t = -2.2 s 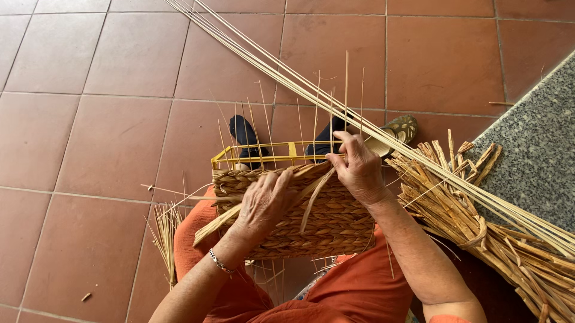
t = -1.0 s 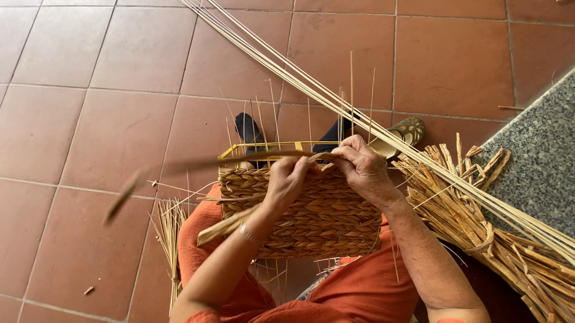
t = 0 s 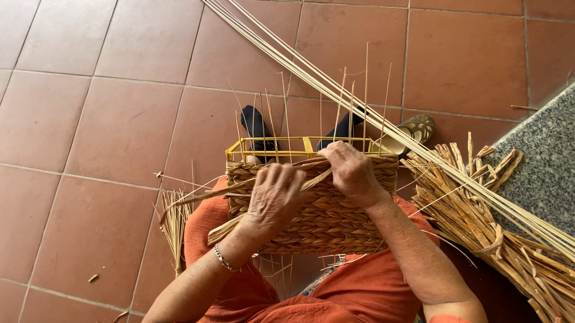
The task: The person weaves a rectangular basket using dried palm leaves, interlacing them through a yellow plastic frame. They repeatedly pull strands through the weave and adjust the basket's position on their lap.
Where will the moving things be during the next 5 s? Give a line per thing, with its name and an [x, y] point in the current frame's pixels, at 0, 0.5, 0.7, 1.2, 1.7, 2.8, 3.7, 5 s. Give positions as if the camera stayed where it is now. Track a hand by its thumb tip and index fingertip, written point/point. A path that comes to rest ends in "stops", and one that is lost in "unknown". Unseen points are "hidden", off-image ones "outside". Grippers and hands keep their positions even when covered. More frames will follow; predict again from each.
left hand: [298, 188]/[293, 173] [298, 177]/[307, 168] [316, 154]/[312, 139] [316, 188]/[316, 177] [279, 187]/[283, 172] [257, 155]/[264, 144] [311, 148]/[315, 147] [297, 167]/[293, 167]
right hand: [330, 153]/[323, 146] [324, 163]/[323, 155] [327, 165]/[323, 156] [320, 163]/[320, 157] [324, 156]/[327, 155] [321, 178]/[320, 170] [321, 185]/[324, 179] [331, 179]/[339, 174]

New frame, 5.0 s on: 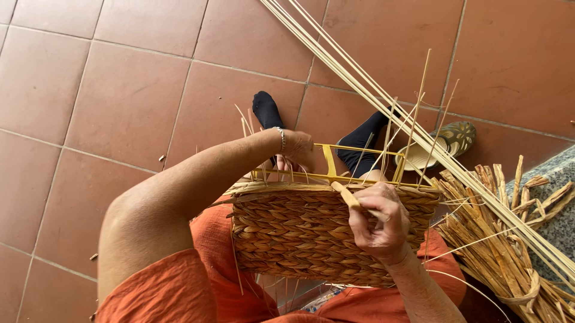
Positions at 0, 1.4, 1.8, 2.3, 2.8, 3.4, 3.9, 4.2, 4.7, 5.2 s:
woven rectangular basket with yellow frame: [329, 224] [323, 225] [324, 223] [321, 222] [324, 225] [329, 221] [329, 221] [332, 221] [333, 221] [343, 219]
left hand: [311, 171]/[306, 170] [325, 179]/[326, 181] [309, 165]/[304, 168] [302, 167]/[298, 166] [294, 169]/[294, 168] [297, 179]/[293, 175] [310, 168]/[305, 162] [346, 173]/[345, 167] [339, 182]/[347, 177] [330, 190]/[336, 179]
right hand: [352, 201]/[362, 199] [330, 199]/[331, 184] [365, 199]/[370, 185] [397, 190]/[414, 175] [404, 194]/[415, 181] [402, 192]/[415, 179] [400, 189]/[413, 177] [403, 186]/[416, 176] [406, 182]/[419, 172] [377, 193]/[379, 184]

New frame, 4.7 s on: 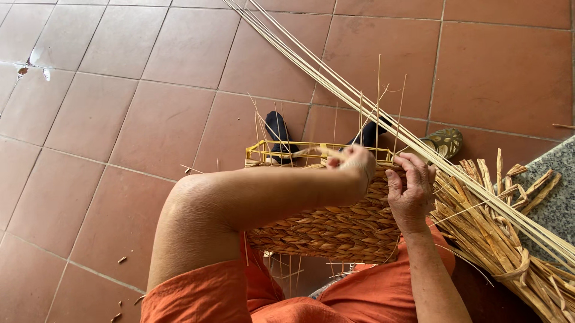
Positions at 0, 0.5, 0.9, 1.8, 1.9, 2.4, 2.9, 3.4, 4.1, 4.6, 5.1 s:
left hand: [331, 176]/[338, 172] [321, 181]/[327, 172] [294, 231]/[287, 212] [268, 193]/[273, 183] [267, 188]/[272, 176] [298, 191]/[301, 176] [301, 168]/[305, 167] [278, 175]/[276, 156] [265, 193]/[264, 184] [284, 175]/[288, 165] [296, 174]/[292, 172]
right hand: [387, 170]/[397, 160] [356, 175]/[358, 167] [320, 162]/[318, 153] [316, 175]/[310, 158] [315, 175]/[310, 157] [317, 166]/[316, 159] [316, 163]/[314, 157] [311, 167]/[313, 163] [305, 175]/[295, 161] [310, 170]/[310, 167] [308, 164]/[305, 160]

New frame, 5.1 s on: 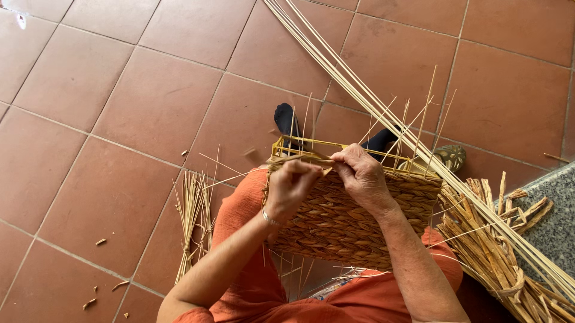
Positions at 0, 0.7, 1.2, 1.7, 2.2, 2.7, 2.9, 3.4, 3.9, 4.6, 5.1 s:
left hand: [319, 172]/[314, 169] [288, 181]/[289, 171] [301, 180]/[303, 169] [324, 156]/[318, 147] [304, 176]/[298, 158] [280, 169]/[271, 161] [301, 197]/[288, 171] [295, 177]/[299, 169] [305, 173]/[305, 170] [284, 184]/[275, 167] [278, 153]/[273, 138]
right hand: [333, 163]/[331, 160] [331, 159]/[332, 157] [328, 166]/[323, 161] [326, 168]/[323, 161] [316, 167]/[317, 163] [316, 157]/[321, 150] [316, 157]/[309, 150] [313, 165]/[315, 162] [313, 162]/[315, 159] [308, 157]/[309, 147] [300, 164]/[299, 156]

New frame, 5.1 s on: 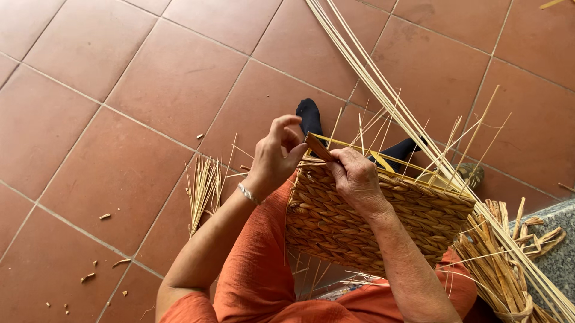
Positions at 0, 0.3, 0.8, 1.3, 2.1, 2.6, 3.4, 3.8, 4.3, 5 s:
left hand: [304, 147]/[301, 131] [320, 147]/[320, 140] [307, 158]/[299, 144] [308, 183]/[299, 165] [307, 170]/[317, 157] [301, 150]/[305, 149] [300, 154]/[305, 160] [282, 144]/[289, 145] [312, 158]/[314, 148] [297, 158]/[301, 157]
right hand: [326, 162]/[326, 154] [331, 160]/[330, 152] [321, 162]/[321, 157] [323, 152]/[317, 143] [316, 175]/[316, 169] [310, 182]/[316, 176] [309, 173]/[318, 157] [317, 169]/[315, 157] [313, 162]/[318, 150] [316, 159]/[317, 157]

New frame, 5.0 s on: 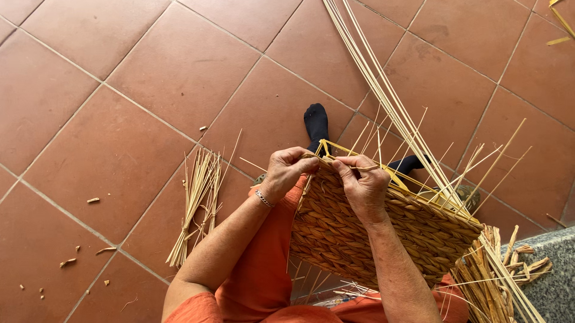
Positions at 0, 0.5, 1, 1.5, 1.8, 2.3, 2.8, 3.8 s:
woven rectangular basket with yellow frame: [384, 226] [386, 227] [382, 226] [386, 223] [386, 223] [387, 224] [354, 203] [354, 207]
left hand: [315, 159]/[318, 158] [322, 154]/[316, 155] [329, 162]/[326, 156] [327, 160]/[332, 161] [328, 160]/[334, 162] [329, 154]/[335, 156] [303, 146]/[308, 148] [307, 150]/[310, 152]
right hand: [336, 162]/[337, 160] [339, 164]/[340, 155] [343, 167]/[347, 161] [345, 172]/[348, 163] [344, 173]/[347, 165] [357, 209]/[359, 197] [517, 319]/[523, 318] [542, 293]/[544, 291]

